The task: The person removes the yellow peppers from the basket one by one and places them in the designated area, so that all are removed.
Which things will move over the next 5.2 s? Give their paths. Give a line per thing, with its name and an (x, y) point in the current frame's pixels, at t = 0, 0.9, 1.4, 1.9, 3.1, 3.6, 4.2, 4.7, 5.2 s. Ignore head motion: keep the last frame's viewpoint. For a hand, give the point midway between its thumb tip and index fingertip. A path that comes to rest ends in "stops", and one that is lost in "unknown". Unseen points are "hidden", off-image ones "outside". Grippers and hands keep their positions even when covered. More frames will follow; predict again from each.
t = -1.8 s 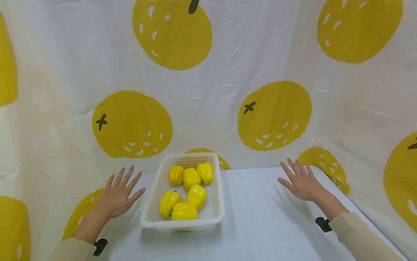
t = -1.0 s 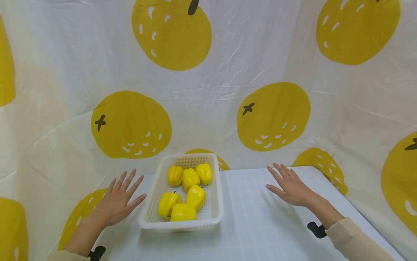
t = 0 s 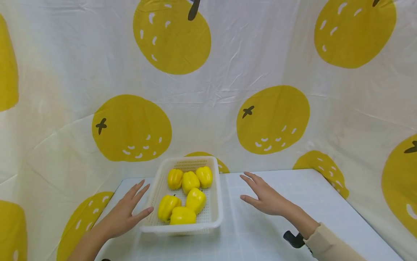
yellow bell pepper: (195, 200) (195, 200) (195, 200) (194, 199) (189, 199) (188, 198) (188, 195) (188, 193) (188, 191)
left hand: (149, 199) (153, 205) stops
right hand: (241, 188) (207, 193) (195, 196) (194, 198) (188, 195) (188, 194) (187, 191) (187, 187) (188, 186)

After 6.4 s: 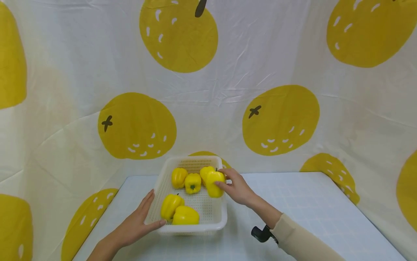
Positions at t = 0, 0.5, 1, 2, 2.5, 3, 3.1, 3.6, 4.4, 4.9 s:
yellow bell pepper: (216, 184) (225, 180) (236, 177) stops
right hand: (215, 179) (227, 174) (238, 172) (237, 175) (237, 174) (241, 173) (241, 173) (246, 173) (237, 181) (225, 188)

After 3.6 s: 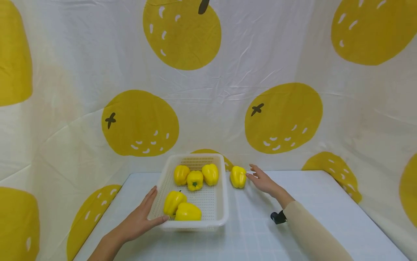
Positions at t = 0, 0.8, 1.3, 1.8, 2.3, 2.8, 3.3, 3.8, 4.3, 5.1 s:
yellow bell pepper: (188, 212) (188, 212) (188, 212) (188, 212) (188, 212) (188, 212) (185, 212) (183, 211) (188, 199) (206, 186)
right hand: (248, 171) (239, 178) (227, 186) (210, 195) (191, 207) (182, 212) (181, 217) (179, 213) (185, 194) (207, 180)

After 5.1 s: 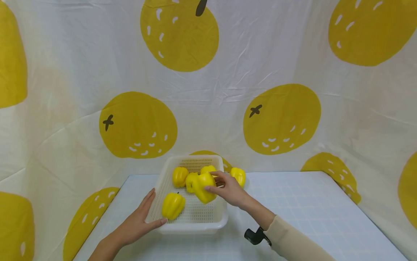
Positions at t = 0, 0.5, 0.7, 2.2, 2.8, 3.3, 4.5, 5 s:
yellow bell pepper: (205, 188) (224, 181) (231, 179) (257, 173) (255, 178) stops
right hand: (206, 182) (225, 176) (233, 174) (261, 169) (259, 173) (261, 173) (264, 175) (256, 177)

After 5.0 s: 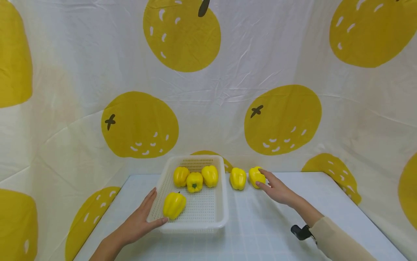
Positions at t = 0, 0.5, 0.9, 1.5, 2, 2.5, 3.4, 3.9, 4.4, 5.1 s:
right hand: (257, 178) (245, 183) (231, 190) (205, 201) (187, 201) (177, 201) (173, 203) (168, 207) (168, 207) (174, 196)

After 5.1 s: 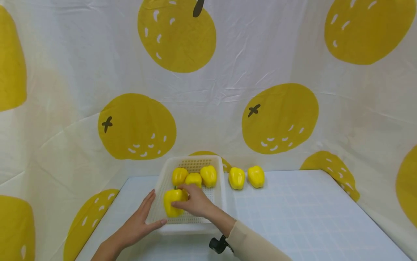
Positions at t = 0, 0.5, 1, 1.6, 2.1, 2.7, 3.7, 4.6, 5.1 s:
yellow bell pepper: (175, 203) (190, 198) (206, 191) (224, 184) (241, 179) (262, 174) (278, 173) (276, 176) (275, 176)
right hand: (172, 198) (187, 194) (203, 187) (222, 179) (241, 175) (265, 168) (282, 169) stops

